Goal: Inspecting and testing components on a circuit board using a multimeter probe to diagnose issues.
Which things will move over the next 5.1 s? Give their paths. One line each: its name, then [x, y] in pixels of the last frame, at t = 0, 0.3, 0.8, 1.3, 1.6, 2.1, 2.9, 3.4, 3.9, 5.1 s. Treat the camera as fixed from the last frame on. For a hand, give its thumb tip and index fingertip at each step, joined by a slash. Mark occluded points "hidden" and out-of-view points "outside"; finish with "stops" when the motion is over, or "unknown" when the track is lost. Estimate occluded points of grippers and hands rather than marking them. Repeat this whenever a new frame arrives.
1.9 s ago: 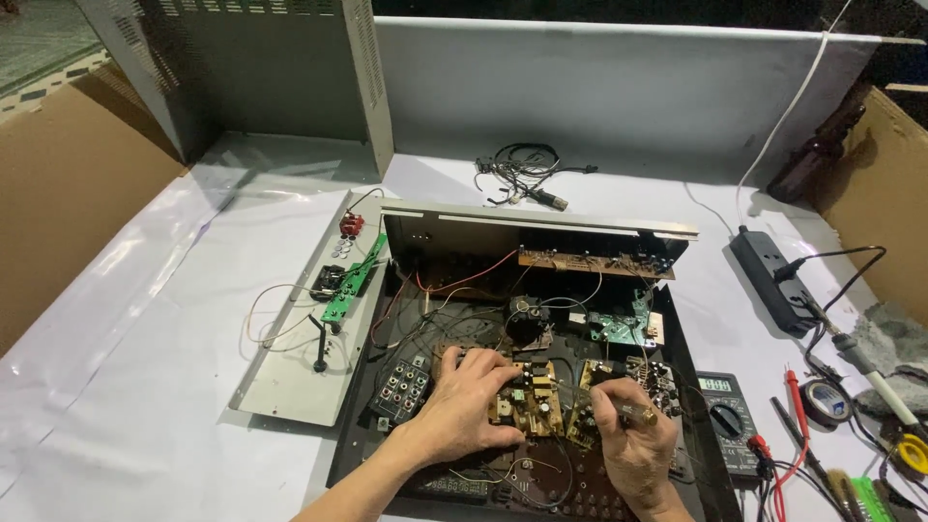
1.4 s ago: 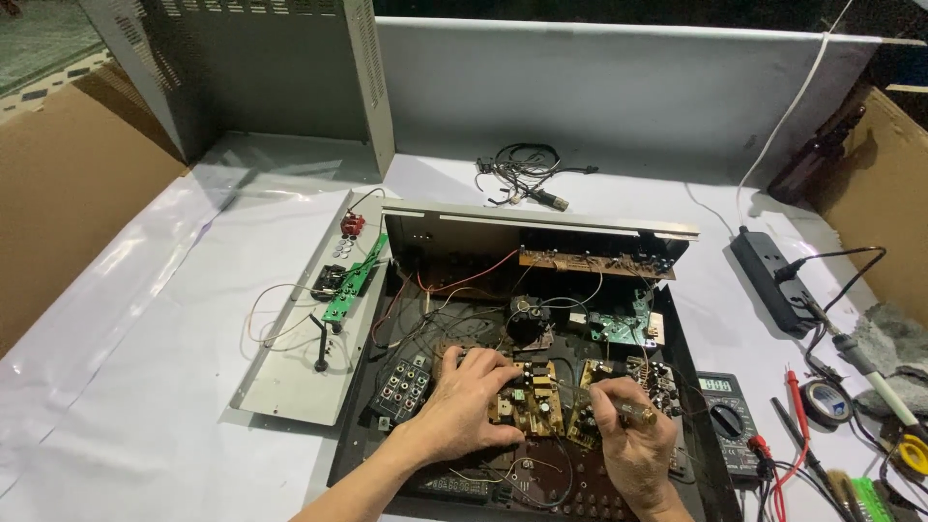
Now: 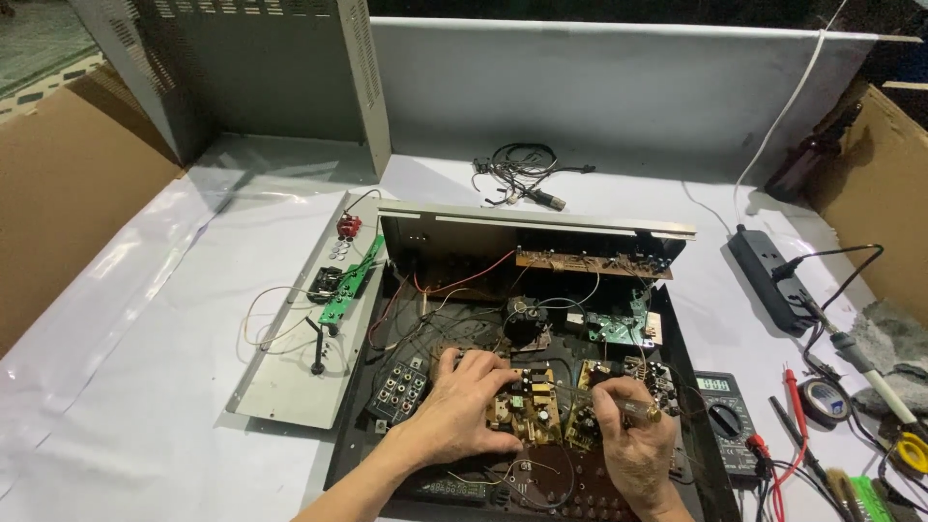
left hand: [519, 453]/[518, 372] [507, 389]/[501, 362] [515, 419]/[508, 382] [511, 432]/[511, 386] [511, 432]/[509, 387] [513, 407]/[506, 395] [504, 400]/[505, 395] [514, 424]/[509, 389] [510, 444]/[511, 389] [510, 444]/[510, 392]

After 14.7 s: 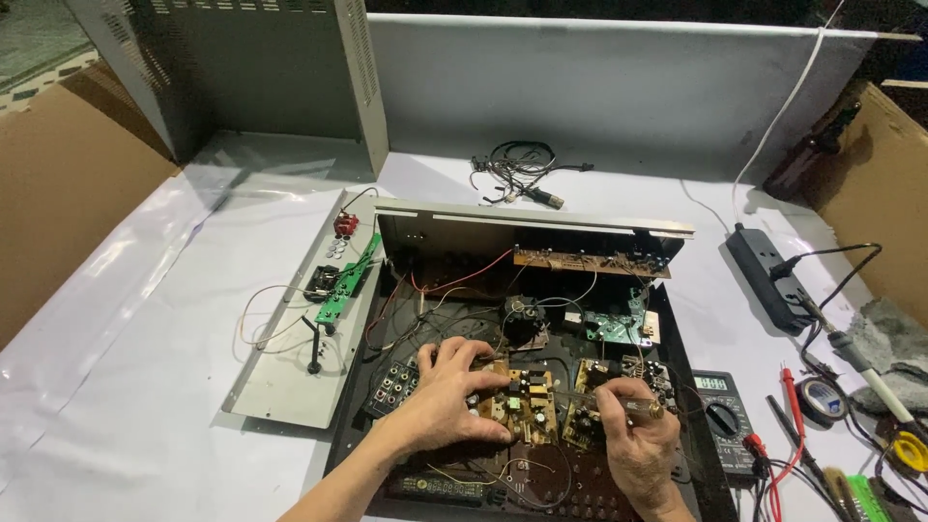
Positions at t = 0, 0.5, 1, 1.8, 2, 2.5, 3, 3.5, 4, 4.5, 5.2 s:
clear-handled tester screwdriver: [621, 405] [616, 404] [608, 401] [626, 399] [620, 399] [616, 400] [614, 415] [788, 420] [844, 441] hidden hidden
right hand: [603, 396]/[597, 396] [596, 396]/[590, 402] [584, 396]/[580, 401] [604, 397]/[598, 397] [595, 395]/[590, 404] [593, 394]/[589, 406] [596, 408]/[590, 419] [756, 404]/[763, 380] [887, 469]/[848, 415] [827, 434]/[790, 407] [831, 444]/[787, 405]

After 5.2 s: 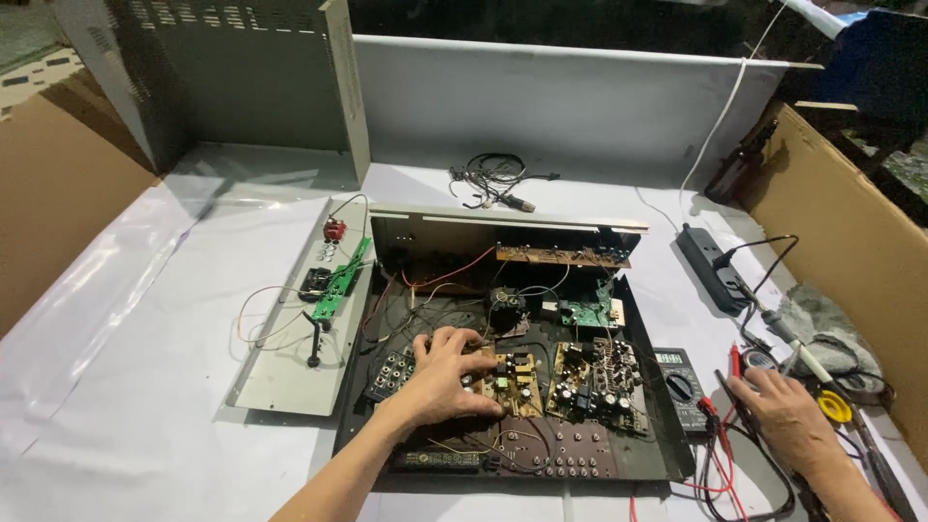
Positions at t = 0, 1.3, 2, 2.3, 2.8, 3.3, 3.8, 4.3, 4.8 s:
red multimeter probe: [735, 365] [581, 339] [570, 343] [574, 343] [570, 346] [570, 340] [568, 344] stops
right hand: [767, 408]/[731, 378] [571, 349]/[573, 343] [572, 347]/[560, 347] [566, 354]/[564, 353] [557, 361]/[552, 359] [560, 360]/[550, 357] [563, 361]/[552, 358] stops

